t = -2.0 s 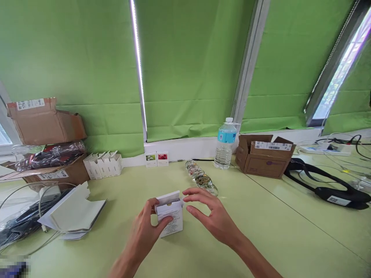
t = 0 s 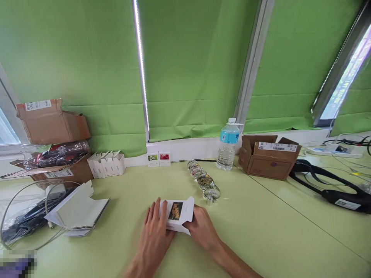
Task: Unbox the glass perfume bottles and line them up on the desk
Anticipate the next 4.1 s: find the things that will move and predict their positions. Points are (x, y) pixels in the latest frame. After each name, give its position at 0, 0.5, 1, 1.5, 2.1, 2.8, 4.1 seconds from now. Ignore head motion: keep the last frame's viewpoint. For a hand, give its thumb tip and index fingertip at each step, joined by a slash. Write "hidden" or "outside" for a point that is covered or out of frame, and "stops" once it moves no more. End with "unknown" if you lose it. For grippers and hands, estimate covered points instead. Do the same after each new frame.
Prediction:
white perfume box with yellow flower picture: (176, 214) (177, 213) (178, 215) (178, 214) (176, 212) (171, 211) (153, 208)
left hand: (166, 227)/(169, 204) (163, 228)/(170, 207) (164, 230)/(171, 210) (164, 230)/(171, 211) (162, 224)/(168, 208) (167, 219)/(173, 204) (163, 214)/(173, 200)
right hand: (183, 221)/(177, 219) (181, 217)/(175, 214) (180, 219)/(176, 216) (181, 221)/(176, 219) (188, 215)/(185, 218) (188, 213)/(185, 216) (185, 213)/(183, 216)

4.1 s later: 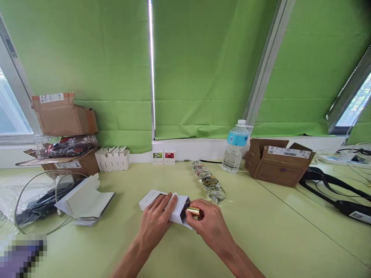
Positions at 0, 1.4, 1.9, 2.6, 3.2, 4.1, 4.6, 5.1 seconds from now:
white perfume box with yellow flower picture: (159, 204) (140, 196) stops
round glass perfume bottle: (185, 210) (189, 223) (188, 227) (190, 223) (187, 216) stops
gold bottle cap: (194, 212) (202, 217) (200, 217) (202, 205) (204, 223) (203, 233) stops
small gold spray nozzle: hidden hidden hidden hidden (186, 206) (188, 205) (195, 199) (185, 235)
white cardboard insert: (179, 209) (162, 200) stops
left hand: (168, 211)/(178, 198) (191, 235)/(194, 222) (186, 235)/(194, 221) (187, 229)/(191, 219) (182, 221)/(183, 210) stops
right hand: (191, 212)/(188, 215) (202, 217)/(207, 225) (200, 219)/(195, 216) (199, 206)/(197, 200) (207, 227)/(204, 227) (191, 207)/(186, 201) (196, 202)/(192, 201) (189, 235)/(194, 248)

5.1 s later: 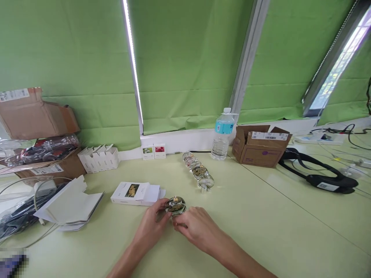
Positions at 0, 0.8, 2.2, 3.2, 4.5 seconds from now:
round glass perfume bottle: (176, 207) (176, 207) (209, 195) (207, 192) (207, 192)
gold bottle cap: (192, 221) (192, 221) (192, 221) (191, 220) (202, 203)
small gold spray nozzle: (175, 225) (177, 226) (180, 224) (180, 224) (194, 217)
right hand: (179, 224)/(184, 236) (182, 227)/(186, 234) (217, 200)/(214, 196) (196, 224)/(188, 209) (200, 219)/(200, 226)

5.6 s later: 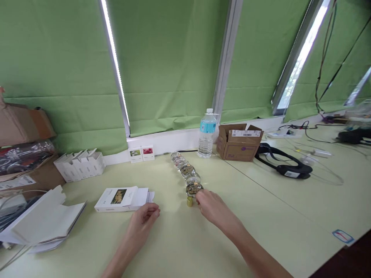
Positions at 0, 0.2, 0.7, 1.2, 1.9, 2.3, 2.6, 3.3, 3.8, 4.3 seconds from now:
white perfume box with yellow flower picture: (117, 199) (117, 199) (117, 199) (117, 199) (117, 199) (117, 199) (114, 200) (111, 204) (109, 202) (102, 204)
white cardboard insert: (142, 197) (142, 197) (142, 197) (142, 197) (142, 197) (142, 197) (143, 199) (143, 197) (141, 194) (149, 181)
left hand: (159, 212)/(160, 210) (159, 212)/(160, 210) (159, 212)/(160, 210) (159, 212)/(160, 210) (159, 211)/(160, 211) (149, 205)/(153, 204) (133, 202)/(125, 191) (135, 208)/(125, 194) (136, 207)/(125, 192) (139, 204)/(126, 185)
right hand: (206, 204)/(203, 209) (205, 203)/(203, 208) (205, 202)/(202, 208) (202, 201)/(198, 206) (206, 206)/(207, 212) (189, 213)/(198, 221) (173, 226)/(173, 230) (150, 214)/(149, 207) (142, 204)/(140, 203) (156, 187)/(154, 183)

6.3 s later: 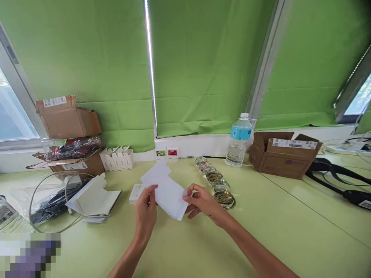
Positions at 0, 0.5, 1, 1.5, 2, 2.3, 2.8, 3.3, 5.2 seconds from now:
white perfume box with yellow flower picture: (138, 194) (138, 194) (138, 194) (138, 194) (138, 194) (138, 194) (138, 194) (164, 194) (133, 157)
white cardboard insert: (165, 191) (168, 189) (115, 170) (99, 190) (99, 195) (93, 198) (96, 195) stops
left hand: (156, 190)/(155, 184) (166, 196)/(156, 180) (115, 182)/(107, 168) (91, 194)/(92, 181) (91, 192)/(90, 184) (105, 191)/(104, 184) (150, 212)/(150, 194) (152, 211)/(157, 195) (143, 165)/(137, 166)
right hand: (185, 196)/(187, 196) (189, 191)/(186, 181) (179, 207)/(174, 205) (179, 211)/(174, 213) (178, 212)/(174, 214) (177, 212)/(173, 215) (176, 209)/(173, 201) (184, 197)/(175, 191) (170, 210)/(169, 218)

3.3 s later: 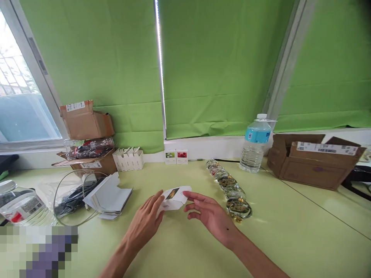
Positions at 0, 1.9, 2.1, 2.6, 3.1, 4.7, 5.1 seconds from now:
white perfume box with yellow flower picture: (174, 198) (143, 159) stops
white perfume box with green picture: (170, 158) (170, 158) (170, 158) (170, 158) (170, 158) (183, 197) (180, 202)
left hand: (162, 213)/(167, 198) (153, 166)/(147, 167) (153, 167)/(149, 167) (160, 197)/(162, 199) (164, 212)/(163, 218) unknown
right hand: (195, 202)/(185, 195) (180, 215)/(178, 222) (179, 216)/(177, 221) (180, 216)/(179, 218) (175, 173)/(172, 162) (181, 199)/(180, 186) (183, 197)/(181, 197)

